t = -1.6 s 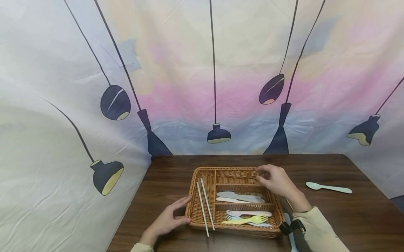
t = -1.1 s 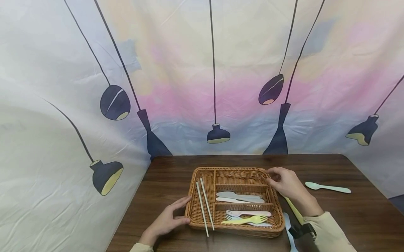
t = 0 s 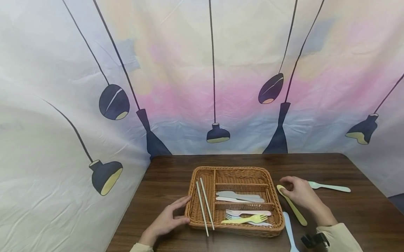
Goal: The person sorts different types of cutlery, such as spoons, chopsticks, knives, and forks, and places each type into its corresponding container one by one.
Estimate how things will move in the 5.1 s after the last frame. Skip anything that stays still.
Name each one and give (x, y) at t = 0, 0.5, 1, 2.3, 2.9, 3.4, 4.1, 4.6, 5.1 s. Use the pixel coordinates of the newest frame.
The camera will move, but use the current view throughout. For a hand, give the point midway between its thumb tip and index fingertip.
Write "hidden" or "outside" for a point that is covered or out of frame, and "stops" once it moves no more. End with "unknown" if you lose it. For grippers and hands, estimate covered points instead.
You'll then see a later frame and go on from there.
yellow plastic spoon: (291, 204) (291, 204) (291, 204) (292, 203) (292, 202) (293, 200) (290, 191) (285, 184) (280, 181)
right hand: (276, 187) (280, 192) (282, 196) (285, 201) (286, 202) (288, 200) (284, 191) (279, 183) (273, 180)

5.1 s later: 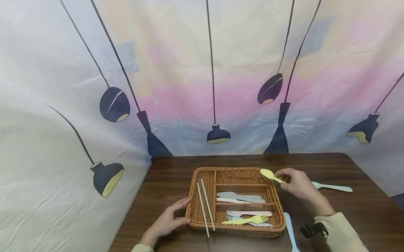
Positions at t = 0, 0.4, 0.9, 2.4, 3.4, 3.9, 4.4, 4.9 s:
yellow plastic spoon: (281, 181) (276, 179) (267, 178) (249, 180) (245, 178) (244, 177) (234, 184) (234, 184)
right hand: (274, 181) (269, 178) (259, 177) (242, 180) (237, 179) (236, 177) stops

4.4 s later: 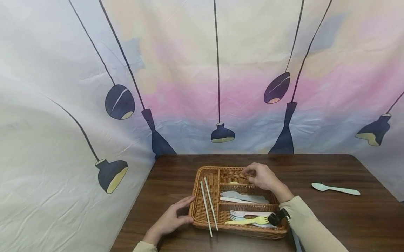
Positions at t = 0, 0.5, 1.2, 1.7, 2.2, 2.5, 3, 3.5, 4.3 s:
right hand: (240, 176) (242, 175) (250, 173) (263, 177) (273, 184) (277, 190) (282, 200) (283, 206) (285, 215)

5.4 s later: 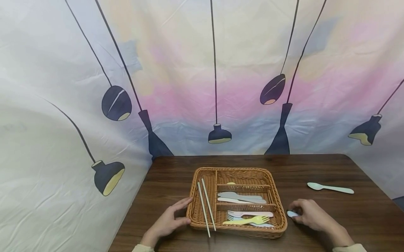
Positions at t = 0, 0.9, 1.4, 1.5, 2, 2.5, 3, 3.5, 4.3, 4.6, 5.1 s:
light blue plastic spoon: (306, 218) (302, 205) (298, 196) (297, 194) (289, 187) (280, 181) (265, 176) (253, 171) (245, 172) (243, 176) (240, 181)
right hand: (286, 216) (283, 203) (279, 194) (277, 192) (270, 185) (261, 180) (245, 175) (233, 169) (225, 170) stops

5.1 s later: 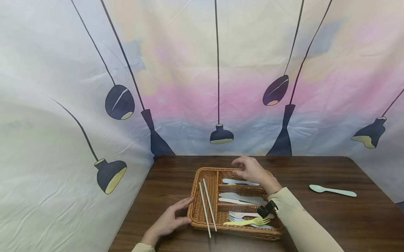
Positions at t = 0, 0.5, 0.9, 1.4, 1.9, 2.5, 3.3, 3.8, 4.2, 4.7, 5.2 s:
right hand: (227, 169) (230, 167) (239, 164) (251, 163) (264, 164) (282, 166) (298, 174) (306, 180) (306, 184) (308, 189) (312, 189)

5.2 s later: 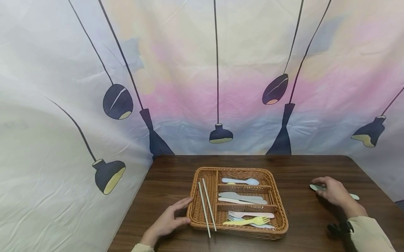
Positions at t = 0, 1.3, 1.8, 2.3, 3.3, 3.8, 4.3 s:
mint green plastic spoon: (334, 192) (318, 187) (305, 178) (288, 174) (263, 167) (255, 168) (247, 171)
right hand: (311, 188) (302, 183) (287, 175) (269, 171) (244, 165) (235, 168) (228, 171)

